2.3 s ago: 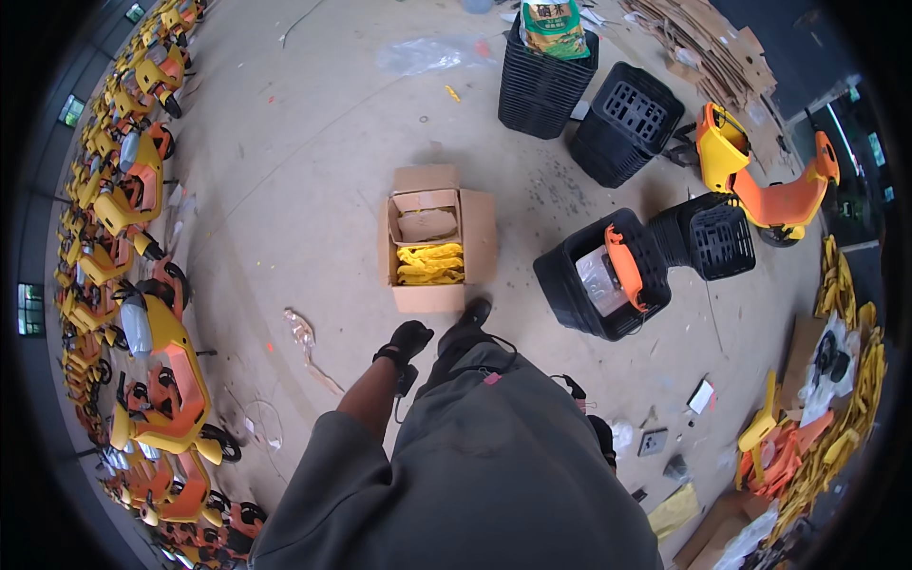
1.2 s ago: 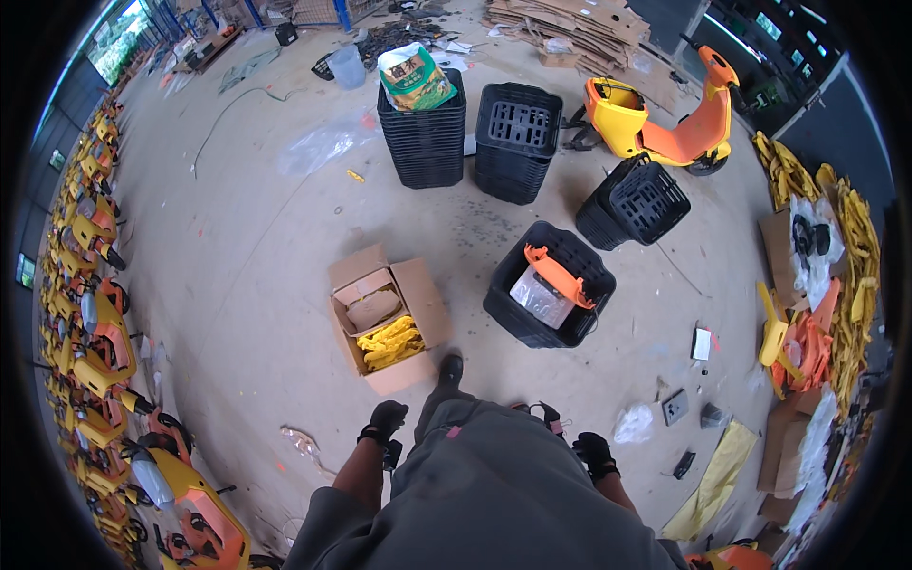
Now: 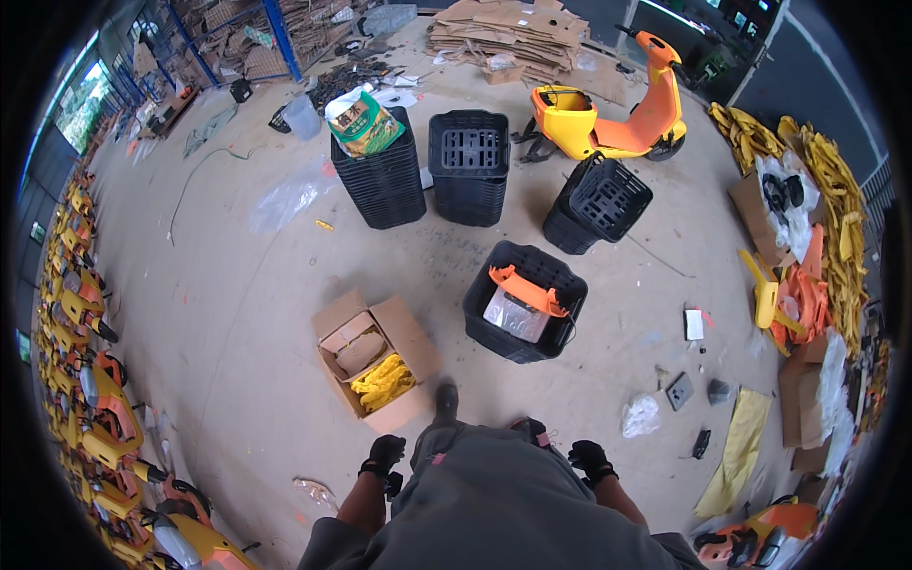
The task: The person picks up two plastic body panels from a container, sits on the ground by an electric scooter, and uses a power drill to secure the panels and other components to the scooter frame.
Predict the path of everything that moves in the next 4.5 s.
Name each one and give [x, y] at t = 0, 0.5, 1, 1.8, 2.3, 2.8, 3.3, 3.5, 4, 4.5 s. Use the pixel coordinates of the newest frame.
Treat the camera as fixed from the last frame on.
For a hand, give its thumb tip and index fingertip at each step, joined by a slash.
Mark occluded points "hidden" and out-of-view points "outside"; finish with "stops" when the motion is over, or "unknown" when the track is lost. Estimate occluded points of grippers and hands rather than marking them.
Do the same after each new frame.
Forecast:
left hand: [401, 439]/[404, 450] [401, 437]/[402, 445] [401, 432]/[400, 442] [410, 426]/[404, 434] [360, 435]/[363, 445] [368, 467]/[371, 475] [282, 306]/[286, 312] [277, 271]/[280, 279] [329, 144]/[336, 127] [333, 159]/[336, 157]
right hand: [572, 450]/[571, 446] [560, 461]/[566, 455] [563, 457]/[565, 453] [572, 447]/[577, 444] [495, 308]/[491, 304] [363, 124]/[362, 115] [366, 166]/[361, 162] [361, 160]/[362, 156] [356, 146]/[360, 137] [362, 160]/[374, 147]

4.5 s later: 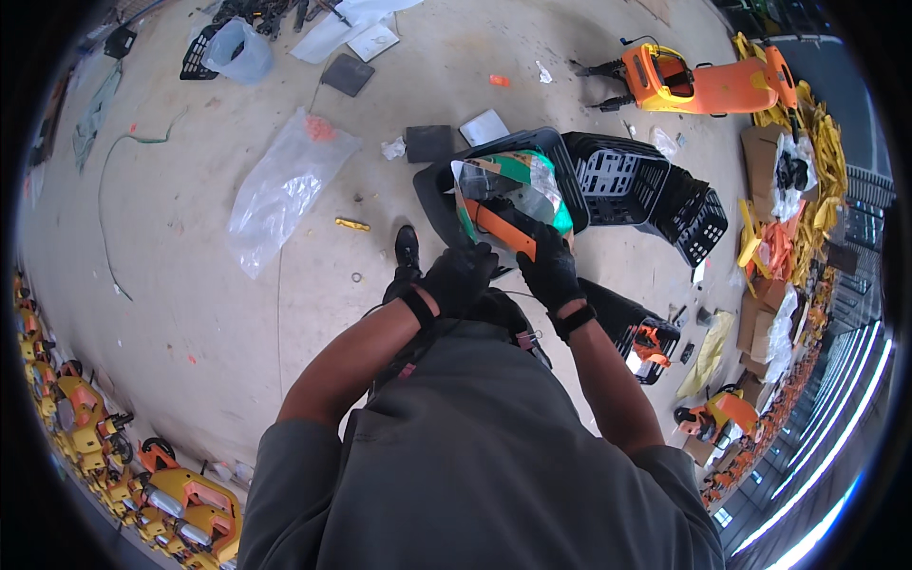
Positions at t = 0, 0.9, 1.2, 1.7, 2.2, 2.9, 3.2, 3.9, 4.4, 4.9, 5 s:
orange plastic panel with built-in headlight: [504, 228] [525, 235] [537, 238] [531, 232] [337, 220] [292, 286] [329, 239] [407, 203] [507, 231] [612, 281] [618, 284]
black headlight unit with clear lens: [487, 181] [487, 181] [487, 181] [487, 181] [487, 181] [497, 181] [519, 200] [638, 276] [667, 346] [661, 388] [662, 394]
left hand: [488, 275]/[488, 267] [483, 276]/[490, 257] [481, 273]/[491, 251] [499, 233]/[511, 228] [303, 208]/[335, 191] [270, 296]/[278, 274] [296, 237]/[317, 220] [383, 191]/[419, 176] [542, 249]/[569, 233] [665, 309]/[662, 299] [671, 308]/[666, 299]
right hand: [523, 256]/[535, 227] [553, 231]/[561, 223] [580, 250]/[576, 237] [578, 274]/[586, 245] [462, 257]/[469, 234] [485, 175]/[476, 179] [544, 211]/[520, 211] [639, 319]/[614, 274] [657, 375]/[647, 334] [646, 421]/[649, 377] [647, 428]/[651, 381]

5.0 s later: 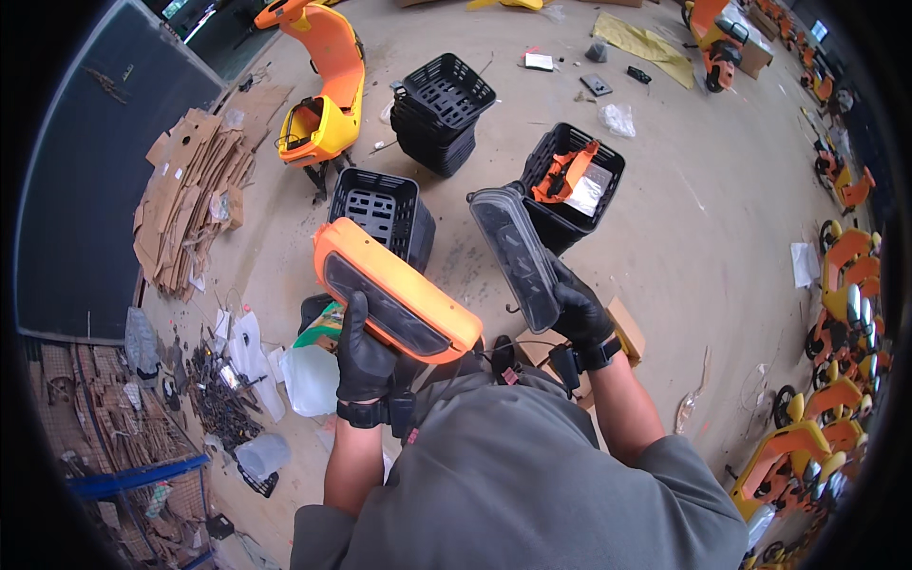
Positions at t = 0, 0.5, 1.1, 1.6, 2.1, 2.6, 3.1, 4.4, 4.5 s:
orange plastic panel with built-in headlight: [396, 291] [410, 247] [453, 226] [500, 210] [597, 191] [675, 193] [716, 218] [777, 164] [777, 161]
black headlight unit with clear lens: [514, 258] [512, 241] [560, 232] [569, 225] [642, 212] [723, 341] [700, 424] [833, 259] [841, 254]
left hand: [351, 296]/[373, 272] [370, 241]/[397, 224] [410, 208]/[444, 202] [462, 188]/[496, 189] [578, 164]/[600, 178] [674, 172]/[685, 194] [722, 192]/[725, 231] [771, 147]/[781, 161] [772, 146]/[781, 162]
right hand: [561, 287]/[526, 246] [550, 280]/[540, 232] [589, 261]/[565, 244] [599, 263]/[576, 239] [653, 249]/[637, 225] [707, 376]/[701, 350] [687, 430]/[687, 422] [832, 281]/[820, 260] [838, 275]/[828, 255]

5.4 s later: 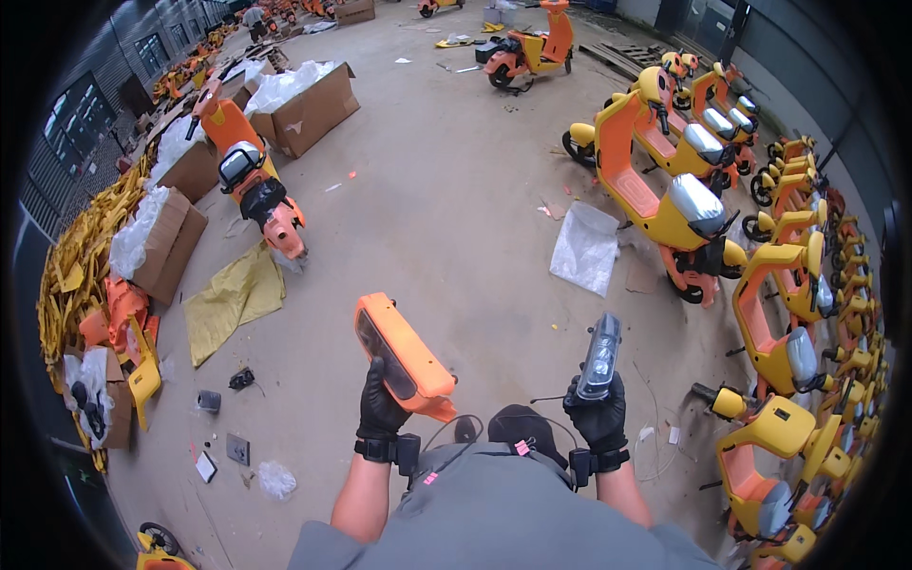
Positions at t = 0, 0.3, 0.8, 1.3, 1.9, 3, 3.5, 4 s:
orange plastic panel with built-in headlight: [403, 355] [408, 270] [419, 187] [473, 92] [464, 64] [510, 42] [483, 38] [450, 31]
black headlight unit with clear lens: [600, 356] [610, 275] [565, 142] [578, 100] [555, 57] [573, 50] [537, 33] [496, 24]
left hand: [375, 359]/[405, 342] [388, 268]/[411, 259] [403, 185]/[418, 181] [462, 88]/[469, 92] [454, 59]/[462, 64] [506, 39]/[505, 42] [487, 37]/[478, 38] [448, 29]/[447, 32]
right hand: [617, 373]/[585, 364] [623, 282]/[600, 278] [575, 148]/[562, 148] [588, 106]/[570, 104] [563, 59]/[551, 59] [577, 50]/[572, 51] [540, 33]/[537, 35] [500, 22]/[496, 26]

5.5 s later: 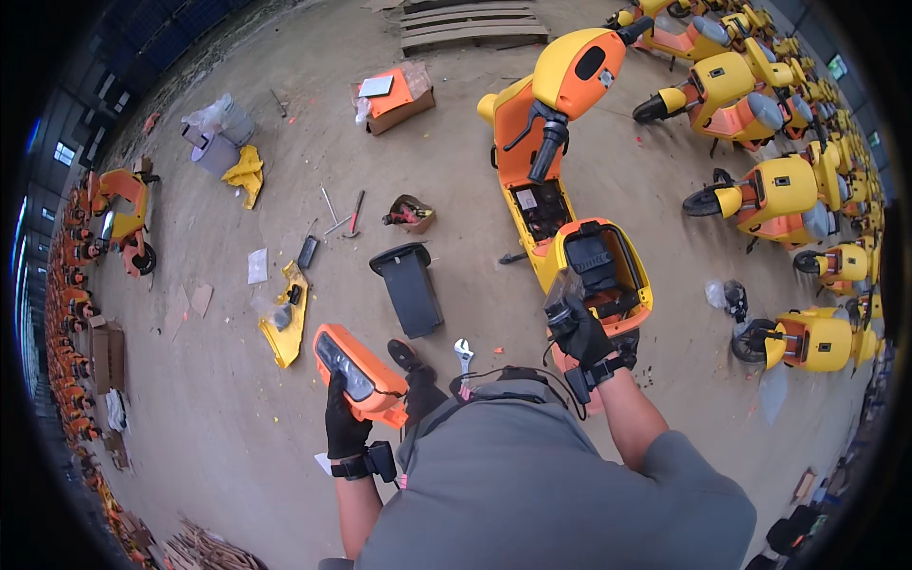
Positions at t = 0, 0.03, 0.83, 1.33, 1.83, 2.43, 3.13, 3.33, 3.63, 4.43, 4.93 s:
orange plastic panel with built-in headlight: [359, 373] [353, 363] [278, 267] [315, 209] [345, 166] [379, 127] [315, 125] [329, 121] [362, 126] [382, 186] [405, 179]
black headlight unit with clear lens: [564, 302] [564, 302] [498, 346] [515, 250] [522, 292] [508, 300] [475, 264] [472, 214] [443, 149] [423, 189] [432, 185]
left hand: [360, 391]/[346, 366] [358, 384]/[342, 357] [299, 299]/[285, 270] [315, 257]/[305, 227] [332, 207]/[325, 178] [360, 162]/[369, 129] [310, 159]/[318, 141] [325, 139]/[338, 146] [368, 148]/[373, 152] [385, 202]/[387, 206] [411, 188]/[412, 194]
right hand: [570, 296]/[563, 296] [571, 297]/[565, 297] [505, 334]/[502, 346] [508, 261]/[524, 277] [509, 306]/[515, 321] [496, 307]/[499, 324] [476, 288]/[488, 292] [476, 242]/[484, 244] [459, 170]/[456, 178] [430, 204]/[433, 211] [437, 196]/[442, 202]

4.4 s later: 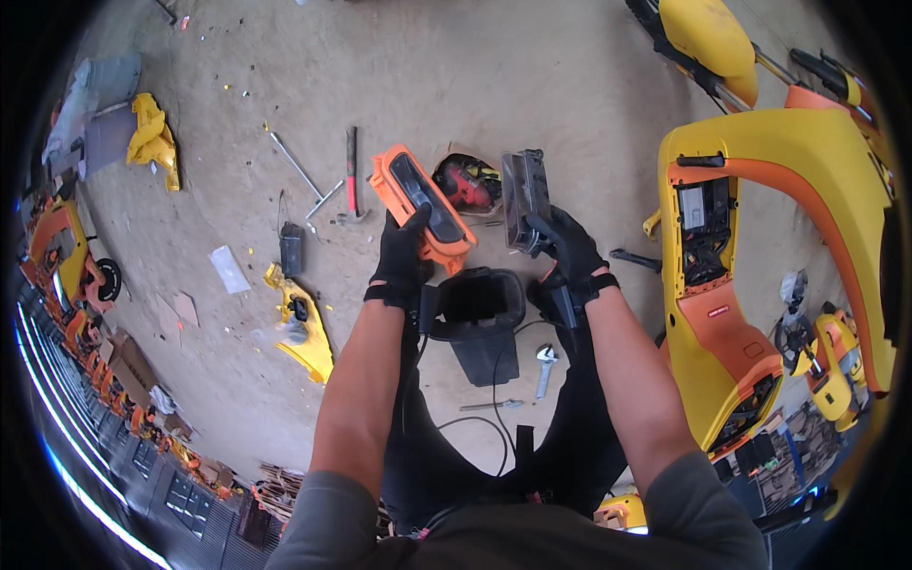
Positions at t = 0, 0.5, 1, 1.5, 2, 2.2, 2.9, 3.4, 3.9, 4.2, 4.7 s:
orange plastic panel with built-in headlight: [422, 207] [462, 138] [443, 107] [449, 112] [456, 105] [456, 105] [456, 105] [456, 105] [456, 105] [456, 105] [457, 95]
black headlight unit with clear lens: [524, 199] [520, 138] [501, 102] [483, 97] [499, 94] stops
red cordless power drill: [465, 184] [465, 184] [465, 184] [465, 184] [467, 188] [451, 191] [486, 184] [624, 232] [713, 320] [710, 301] [689, 264]
left hand: [423, 205]/[426, 201] [466, 133]/[466, 139] [446, 104]/[448, 104] [455, 120]/[449, 128] [460, 181]/[436, 168] [451, 208]/[426, 191] [493, 192]/[482, 176] [597, 272]/[612, 251] [537, 204]/[515, 193] [491, 142]/[469, 131] [489, 104]/[436, 104]
right hand: [534, 217]/[530, 215] [525, 152]/[528, 149] [511, 117]/[511, 113] [495, 113]/[509, 95] [504, 151]/[506, 153] [470, 176]/[469, 190] [494, 149]/[491, 162] [630, 202]/[620, 172] [713, 323]/[714, 267] [702, 314]/[717, 249] [679, 288]/[690, 227]

